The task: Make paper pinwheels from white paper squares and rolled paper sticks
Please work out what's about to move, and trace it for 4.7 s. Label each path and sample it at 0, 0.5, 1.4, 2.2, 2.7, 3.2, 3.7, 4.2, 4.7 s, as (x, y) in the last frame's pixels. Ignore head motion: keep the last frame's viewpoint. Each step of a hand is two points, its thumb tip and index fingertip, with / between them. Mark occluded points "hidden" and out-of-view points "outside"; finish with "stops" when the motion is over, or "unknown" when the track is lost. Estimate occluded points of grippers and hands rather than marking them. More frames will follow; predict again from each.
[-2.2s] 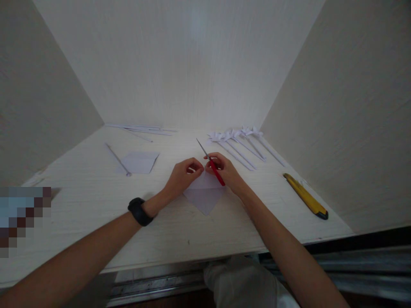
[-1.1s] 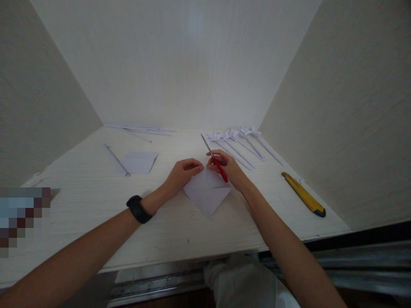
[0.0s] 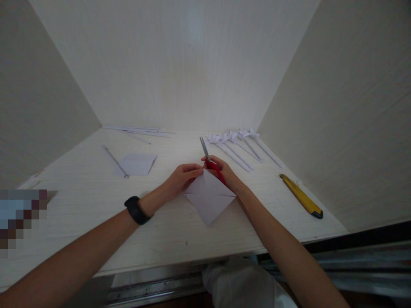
red-handled scissors: (210, 164) (212, 163) (211, 164) (210, 165) (208, 169) (205, 173) (209, 167) stops
white paper square with diagonal slits: (208, 195) (206, 193) (207, 196) (206, 196) (194, 187) (193, 204) (199, 200) (201, 196) (197, 186)
left hand: (205, 172)/(203, 174) (205, 171)/(201, 172) (204, 171)/(203, 172) (204, 174)/(204, 173) (201, 175)/(203, 177) (200, 181)/(201, 181) (203, 175)/(203, 175) (203, 173)/(201, 173) (198, 164)/(197, 163)
right hand: (205, 170)/(203, 161) (204, 170)/(205, 158) (202, 169)/(205, 157) (203, 172)/(205, 158) (203, 177)/(204, 163) (202, 179)/(199, 167) (204, 173)/(204, 163) stops

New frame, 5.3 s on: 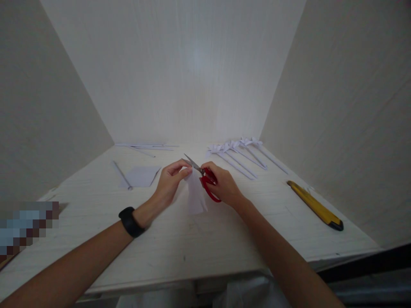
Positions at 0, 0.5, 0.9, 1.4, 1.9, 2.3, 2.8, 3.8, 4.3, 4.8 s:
red-handled scissors: (204, 175) (204, 175) (205, 176) (205, 176) (205, 177) (205, 176) (205, 176) (211, 168) stops
white paper square with diagonal slits: (195, 192) (196, 190) (196, 191) (196, 193) (193, 194) (191, 194) (190, 193) (201, 202) stops
left hand: (192, 170)/(191, 170) (190, 169)/(192, 168) (191, 169)/(190, 168) (191, 169)/(191, 169) (191, 168)/(191, 170) (191, 168)/(191, 170) (191, 169)/(189, 172) (202, 176)/(200, 174) (203, 177)/(204, 174) (204, 179)/(203, 176)
right hand: (203, 180)/(201, 173) (206, 180)/(202, 172) (206, 180)/(202, 172) (206, 180)/(202, 173) (207, 181)/(203, 173) (207, 180)/(203, 173) (207, 179)/(204, 173) (201, 173)/(207, 162) (200, 180)/(205, 162) (200, 180)/(202, 165)

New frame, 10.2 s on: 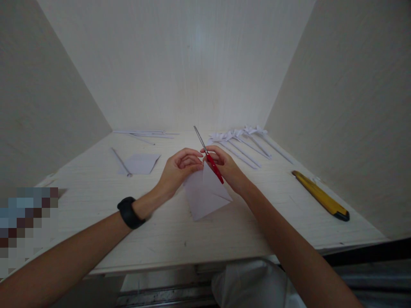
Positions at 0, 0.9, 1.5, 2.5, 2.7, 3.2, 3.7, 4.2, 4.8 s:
red-handled scissors: (209, 157) (210, 156) (211, 156) (211, 156) (211, 156) (212, 156) (222, 175) (244, 185) (234, 200)
white paper square with diagonal slits: (205, 192) (207, 191) (204, 189) (205, 189) (203, 189) (204, 191) (213, 210) (223, 215) (226, 222)
left hand: (205, 167)/(201, 158) (204, 165)/(201, 156) (202, 162)/(200, 158) (204, 163)/(200, 155) (204, 163)/(200, 154) (203, 163)/(199, 154) (212, 181)/(212, 173) (218, 184)/(207, 179) (219, 186)/(206, 182)
right hand: (202, 162)/(203, 153) (203, 162)/(203, 153) (204, 164)/(203, 152) (202, 164)/(204, 150) (203, 165)/(204, 150) (203, 164)/(205, 151) (219, 182)/(217, 166) (236, 192)/(241, 177) (234, 205)/(230, 195)

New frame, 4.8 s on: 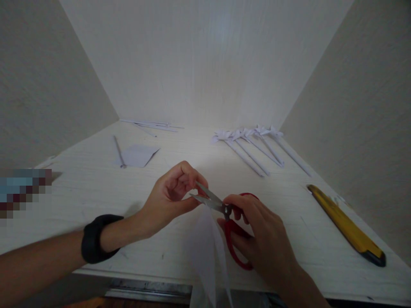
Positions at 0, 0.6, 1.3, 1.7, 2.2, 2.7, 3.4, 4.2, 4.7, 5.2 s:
red-handled scissors: (228, 214) (230, 215) (229, 216) (228, 216) (228, 216) (238, 201) (232, 151) (240, 154) (236, 155) (231, 154)
white paper square with diagonal slits: (207, 248) (219, 254) (212, 253) (212, 253) (207, 253) (208, 234) (199, 183) (200, 185) (202, 185) (199, 182)
left hand: (208, 197)/(191, 189) (210, 198)/(190, 190) (209, 198)/(186, 190) (206, 197)/(181, 192) (205, 198)/(180, 192) (206, 187)/(185, 183) (191, 157)/(180, 156) (193, 161)/(186, 158) stops
right hand: (227, 220)/(224, 206) (238, 222)/(226, 207) (230, 219)/(226, 206) (233, 217)/(227, 207) (236, 215)/(227, 205) (232, 203)/(233, 193) (225, 150)/(226, 148) (234, 152)/(235, 152) (230, 153)/(232, 152) (226, 153)/(226, 152)

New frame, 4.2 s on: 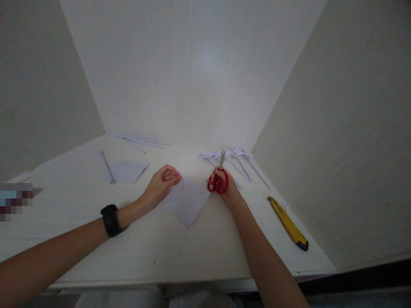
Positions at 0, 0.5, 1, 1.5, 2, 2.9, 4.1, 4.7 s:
red-handled scissors: (220, 173) (217, 174) (213, 173) (205, 178) (204, 180) (204, 179) (210, 180) (204, 179)
white paper square with diagonal slits: (187, 198) (189, 199) (187, 196) (185, 198) (187, 199) (189, 199) (189, 198) (192, 206)
left hand: (183, 179)/(176, 175) (183, 179)/(177, 176) (182, 178)/(177, 174) (183, 181)/(180, 174) (186, 182)/(185, 179) (186, 180)/(187, 183) (183, 177)/(183, 177) (192, 190)/(192, 187)
right hand: (215, 171)/(216, 171) (213, 172)/(214, 171) (209, 172)/(209, 171) (197, 186)/(200, 175) (197, 187)/(199, 176) (198, 186)/(199, 176) (203, 184)/(204, 178) (196, 184)/(199, 175)

